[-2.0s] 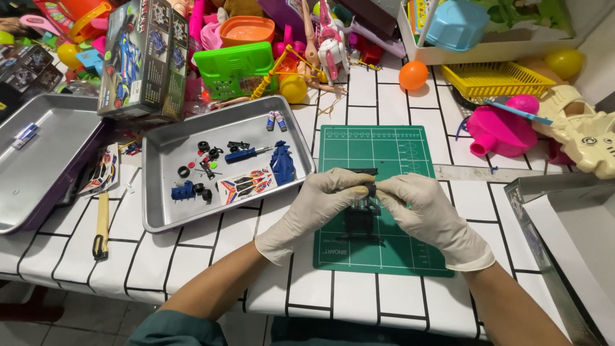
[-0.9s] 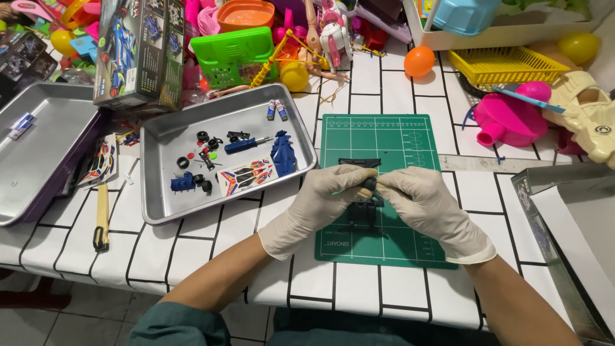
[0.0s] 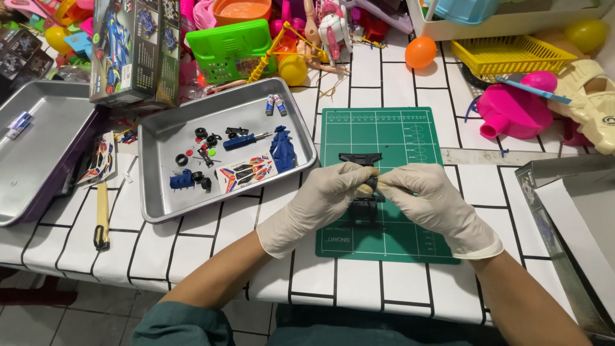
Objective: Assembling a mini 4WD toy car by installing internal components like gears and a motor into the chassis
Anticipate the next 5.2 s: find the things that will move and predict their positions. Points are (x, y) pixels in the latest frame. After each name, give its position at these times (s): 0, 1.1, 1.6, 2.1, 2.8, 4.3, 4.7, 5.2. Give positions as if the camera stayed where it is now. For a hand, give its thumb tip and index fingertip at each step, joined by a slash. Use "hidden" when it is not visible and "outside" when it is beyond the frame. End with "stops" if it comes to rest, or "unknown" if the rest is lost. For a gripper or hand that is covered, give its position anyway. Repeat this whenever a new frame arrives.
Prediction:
small black wheel with tire: (372, 182) (379, 170) (376, 172) (374, 177) (372, 179) (370, 185) (371, 173) (370, 183)
left hand: (374, 190)/(378, 173) (368, 180)/(371, 154) (373, 178)/(374, 171) (372, 179)/(370, 177) (373, 181)/(372, 160) (371, 191)/(374, 176) (373, 180)/(376, 160) (372, 187)/(371, 174)
right hand: (382, 183)/(374, 189) (387, 171)/(379, 175) (381, 180)/(373, 185) (380, 181)/(371, 185) (381, 178)/(373, 180) (377, 184)/(371, 186) (381, 178)/(371, 178) (378, 182)/(369, 188)

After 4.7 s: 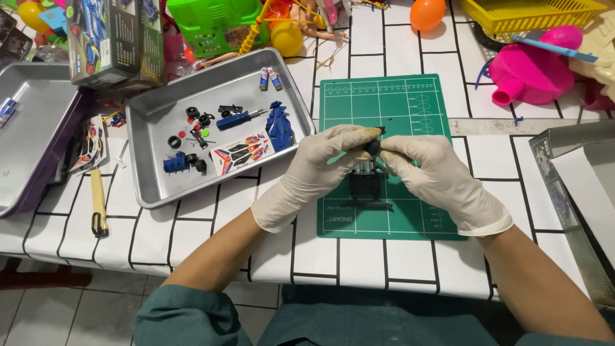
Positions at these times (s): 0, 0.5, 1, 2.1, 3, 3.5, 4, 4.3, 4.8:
small black wheel with tire: (373, 147) (373, 157) (373, 160) (371, 152) (368, 143) (365, 142) (402, 105) (408, 104) (408, 104)
left hand: (375, 154)/(378, 133) (374, 162)/(372, 148) (373, 165)/(373, 150) (375, 159)/(373, 137) (363, 142)/(368, 130) (368, 148)/(370, 134) (366, 147)/(371, 132) (366, 147)/(370, 134) (366, 149)/(369, 137)
right hand: (384, 152)/(373, 152) (381, 156)/(371, 163) (382, 161)/(372, 172) (380, 161)/(367, 161) (373, 148)/(376, 130) (373, 143)/(376, 129) (411, 102)/(410, 95) (416, 99)/(415, 93) (416, 100)/(416, 92)

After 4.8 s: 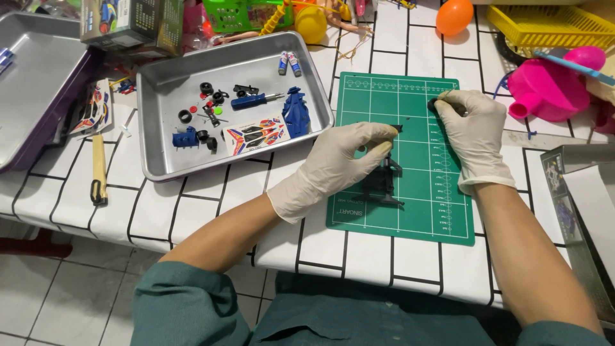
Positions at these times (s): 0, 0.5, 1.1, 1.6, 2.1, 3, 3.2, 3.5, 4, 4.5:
small silver motor with blue end cap: (191, 135) (191, 135) (191, 135) (191, 135) (191, 135) hidden hidden hidden (221, 97) (387, 141)
left hand: (389, 144)/(395, 132) (323, 83)/(316, 100) (197, 94)/(210, 88) (199, 101)/(213, 96) (180, 89)/(186, 89) (206, 128)/(205, 124) (207, 129)/(207, 125) (209, 128)/(206, 124) (240, 110)/(246, 102) (386, 148)/(388, 134)
right hand: (438, 102)/(439, 94) (456, 92)/(451, 86) (442, 103)/(431, 94) (430, 108)/(421, 103) (431, 110)/(422, 103) (432, 110)/(423, 105) (434, 111)/(424, 105) (432, 110)/(422, 105) (432, 111)/(423, 106) (381, 158)/(395, 123)

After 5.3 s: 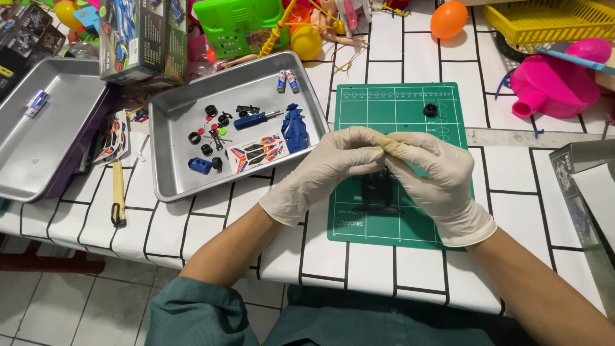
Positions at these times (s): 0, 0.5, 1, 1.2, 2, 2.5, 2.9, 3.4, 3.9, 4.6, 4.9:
small silver motor with blue end cap: (379, 149) (380, 147) (384, 145) (385, 143) (380, 136) (373, 131) (378, 136) (377, 142) (383, 159) stops
left hand: (388, 154)/(389, 144) (386, 153)/(386, 138) (391, 151)/(393, 127) (390, 149)/(386, 112) (379, 134)/(385, 119) (377, 135)/(378, 118) (387, 143)/(384, 129) (389, 149)/(387, 132) (384, 166)/(393, 150) (388, 159)/(395, 142) (389, 156)/(395, 139)
right hand: (379, 147)/(385, 146) (377, 144)/(385, 138) (382, 146)/(393, 135) (382, 148)/(394, 134) (393, 138)/(395, 127) (387, 143)/(390, 130) (387, 144)/(390, 130) (386, 146)/(390, 133) (396, 173)/(396, 159) (393, 165)/(393, 152) (390, 169)/(392, 150)

